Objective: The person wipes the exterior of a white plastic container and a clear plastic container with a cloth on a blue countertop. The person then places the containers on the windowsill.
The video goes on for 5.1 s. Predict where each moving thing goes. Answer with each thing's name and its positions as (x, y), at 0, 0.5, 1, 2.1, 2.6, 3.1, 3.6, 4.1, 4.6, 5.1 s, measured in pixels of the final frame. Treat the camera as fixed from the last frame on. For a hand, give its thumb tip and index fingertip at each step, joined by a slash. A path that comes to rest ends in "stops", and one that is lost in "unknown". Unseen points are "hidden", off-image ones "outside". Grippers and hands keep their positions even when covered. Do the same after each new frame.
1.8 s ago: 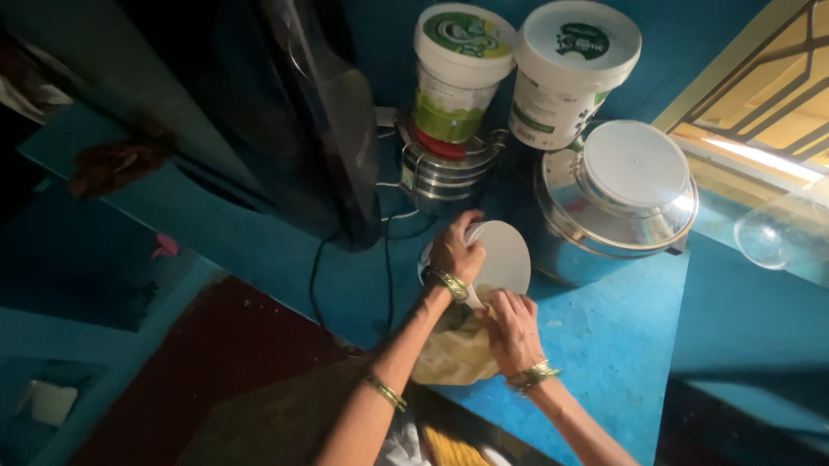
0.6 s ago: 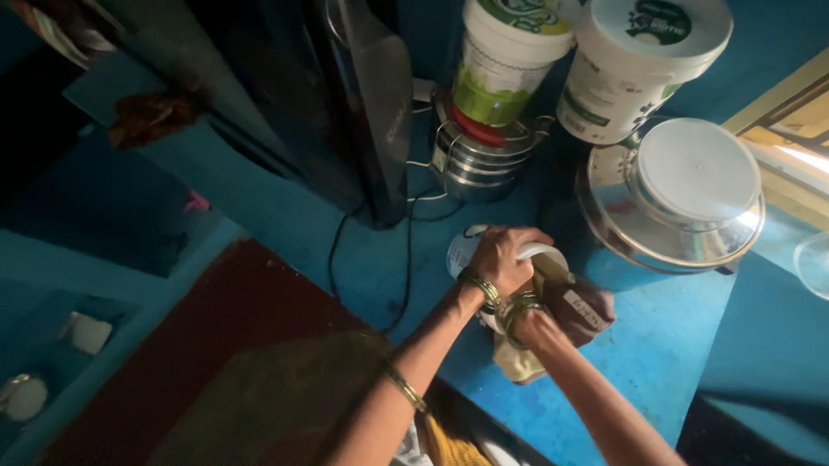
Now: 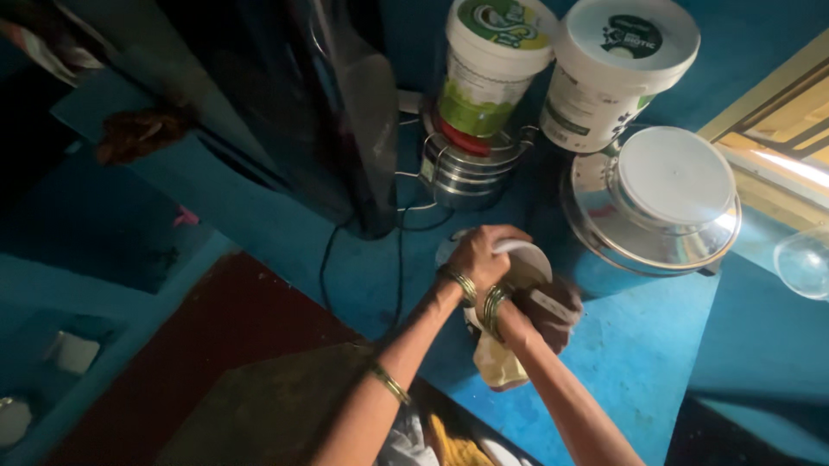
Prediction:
white and blue plastic curd tub: (503, 269) (502, 268) (505, 284) (495, 277) (475, 287) (486, 275) (483, 280) (451, 280) (447, 285) (439, 285)
yellow and brown cloth: (528, 326) (537, 327) (513, 375) (519, 381) (528, 375) (530, 376) (545, 364) (512, 352) (500, 374) (492, 366)
left hand: (499, 253)/(525, 239) (499, 253)/(524, 237) (502, 252)/(529, 237) (510, 259)/(530, 238) (487, 253)/(522, 250) (481, 251)/(516, 240) (517, 265)/(490, 249) (485, 240)/(478, 247) (455, 250)/(454, 237) (473, 250)/(468, 253)
right hand: (468, 299)/(467, 287) (474, 294)/(472, 284) (527, 354)/(510, 335) (483, 332)/(487, 320) (516, 350)/(481, 286) (485, 342)/(474, 307) (566, 302)/(573, 269) (503, 242)/(490, 227) (492, 259)/(491, 242) (483, 261)/(479, 243)

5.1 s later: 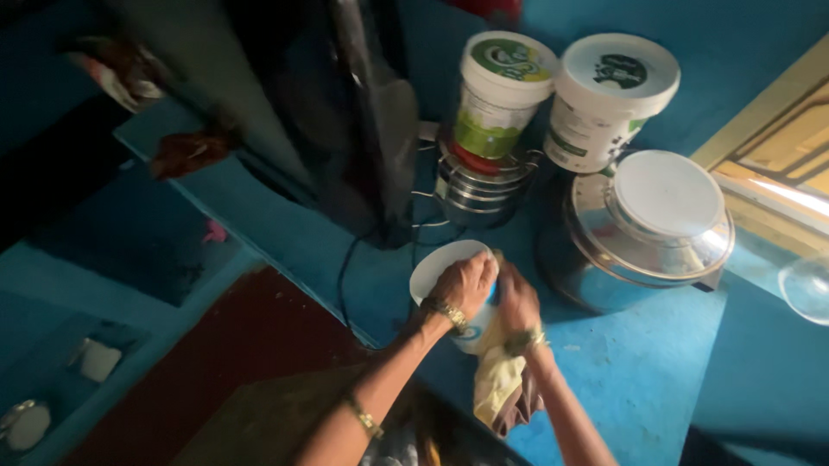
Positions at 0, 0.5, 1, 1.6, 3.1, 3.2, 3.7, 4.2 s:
white and blue plastic curd tub: (457, 295) (468, 304) (472, 296) (502, 292) (501, 274) (504, 285) (512, 294) (514, 298)
yellow and brown cloth: (504, 378) (517, 384) (516, 385) (521, 375) (543, 364) (535, 365) (502, 379) (504, 378)
left hand: (490, 263)/(486, 268) (495, 268)/(489, 272) (499, 276)/(485, 268) (471, 255)/(466, 264) (478, 314)/(482, 311) (481, 305)/(490, 306) (498, 275)/(507, 248) (511, 277)/(538, 266)
right hand: (500, 276)/(498, 260) (512, 272)/(506, 258) (523, 286)/(513, 279) (567, 310)/(564, 273) (565, 284)/(567, 277) (542, 282)/(552, 272) (489, 313)/(490, 295) (479, 302)/(478, 287)

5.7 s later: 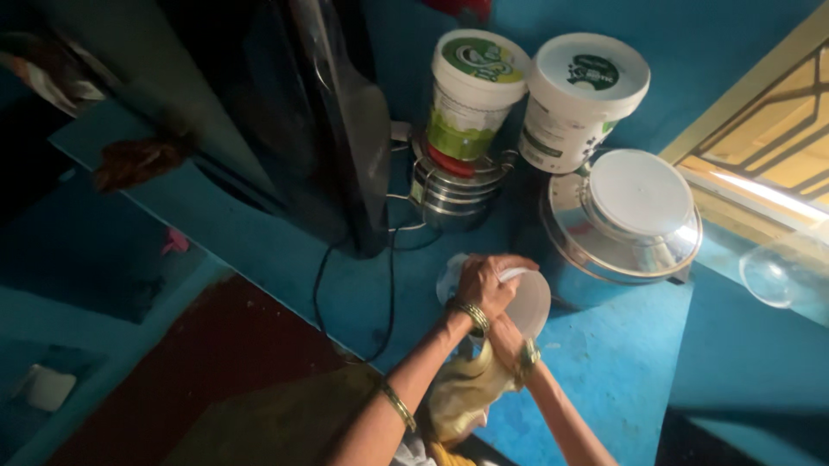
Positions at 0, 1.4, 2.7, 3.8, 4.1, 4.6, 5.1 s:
white and blue plastic curd tub: (503, 295) (471, 274) (459, 274) (466, 283) (458, 302) stops
round white and blue curd lid: (640, 192) (649, 197) (384, 262) (426, 253) (449, 254) (464, 270) (461, 273)
yellow and brown cloth: (469, 386) (504, 392) stops
left hand: (518, 275)/(533, 265) (587, 232)/(618, 199) (380, 230)/(403, 230) (392, 227)/(407, 239) (415, 222)/(417, 218) (427, 247)/(425, 244) (423, 254)/(420, 239)
right hand: (479, 331)/(472, 314) (624, 243)/(621, 239) (512, 284)/(493, 277) (463, 330)/(458, 317) (508, 280)/(499, 266) (508, 277)/(511, 258) (504, 279)/(509, 258)

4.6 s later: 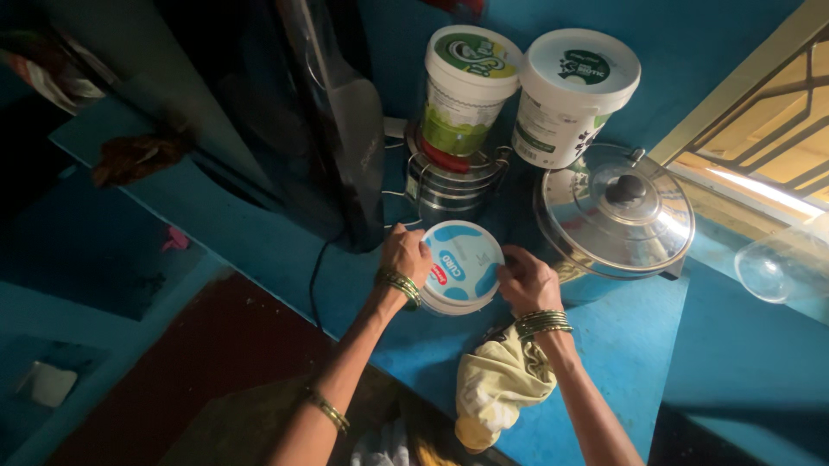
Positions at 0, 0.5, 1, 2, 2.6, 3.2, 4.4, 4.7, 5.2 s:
yellow and brown cloth: (500, 384) (500, 384) (500, 384) (500, 384) (500, 384) (491, 374) (471, 363) (493, 356) (488, 342)
left hand: (423, 241)/(421, 238) (419, 248)/(417, 233) (425, 242)/(429, 232) (462, 299)/(424, 223) (455, 303)/(421, 226) (463, 297)/(425, 222) (449, 302)/(432, 218) stops
right hand: (503, 269)/(505, 251) (499, 271)/(503, 251) (496, 266)/(497, 259) (473, 293)/(486, 259) (472, 296)/(487, 257) (516, 316)/(520, 307) (467, 288)/(439, 279) (505, 267)/(508, 260) (449, 255)/(434, 236)

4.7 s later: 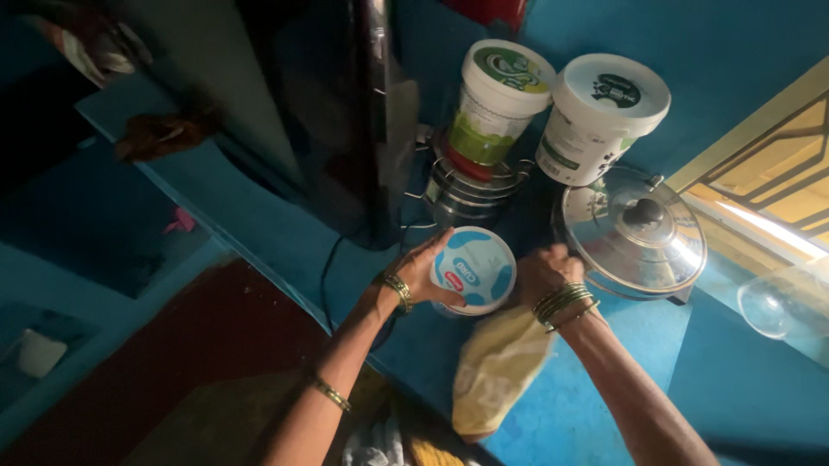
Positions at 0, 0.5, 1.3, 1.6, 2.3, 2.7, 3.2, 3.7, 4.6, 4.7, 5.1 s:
white and blue plastic curd tub: (469, 287) (465, 285) (467, 287) (466, 280) (554, 337) (782, 352) outside (762, 245) (724, 242) (733, 238) (721, 239)
round white and blue curd lid: (473, 268) (469, 267) (475, 267) (475, 258) (576, 311) (790, 336) outside (775, 229) (736, 226) (746, 221) (731, 221)
yellow and brown cloth: (499, 366) (497, 352) (492, 363) (518, 353) stops
left hand: (460, 308)/(449, 225) (459, 306)/(450, 224) (462, 307)/(449, 223) (462, 280)/(442, 221) (561, 316)/(548, 249) (775, 354)/(765, 262) outside (739, 224)/(729, 179) (721, 237)/(702, 184) (735, 241)/(729, 182) (814, 317)/outside
right hand: (519, 280)/(522, 273) (465, 262)/(453, 242) (500, 334)/(504, 313) (501, 286)/(512, 276) (614, 342)/(622, 336) (822, 378)/(811, 362) outside (791, 265)/(805, 251) (784, 251)/(813, 238) (826, 261)/outside outside

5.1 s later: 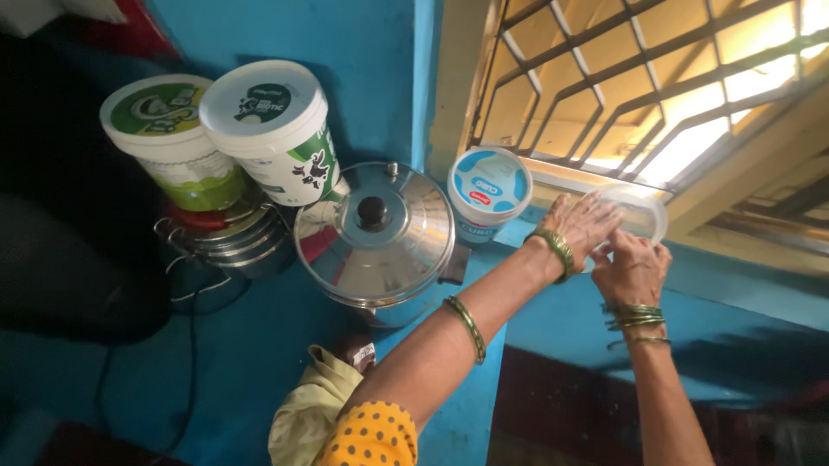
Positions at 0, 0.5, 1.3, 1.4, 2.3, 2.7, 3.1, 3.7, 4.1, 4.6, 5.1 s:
yellow and brown cloth: (317, 399) (317, 399) (317, 399) (319, 429) (367, 408) (363, 409) (362, 428) (283, 421) (277, 407) (295, 403) (319, 421)
clear plastic jar: (622, 225) (572, 328) (291, 351) (286, 341) (315, 334) (321, 328) (321, 325) (320, 328) (305, 326) (308, 332) (297, 357)
left hand: (579, 255)/(619, 214) (558, 367)/(562, 340) (226, 365)/(232, 334) (224, 350)/(221, 324) (290, 333)/(282, 309) (301, 337)/(290, 315) (303, 339)/(291, 317) (275, 327)/(274, 316) (241, 318)/(248, 320) (252, 324)/(253, 328) (256, 312)/(265, 337)
right hand: (593, 251)/(604, 244) (573, 375)/(560, 349) (251, 419)/(250, 365) (289, 432)/(281, 381) (415, 375)/(412, 350) (388, 379)/(402, 355) (402, 398)/(423, 372) (338, 356)/(339, 324) (240, 369)/(242, 335) (264, 353)/(273, 322) (271, 406)/(278, 377)

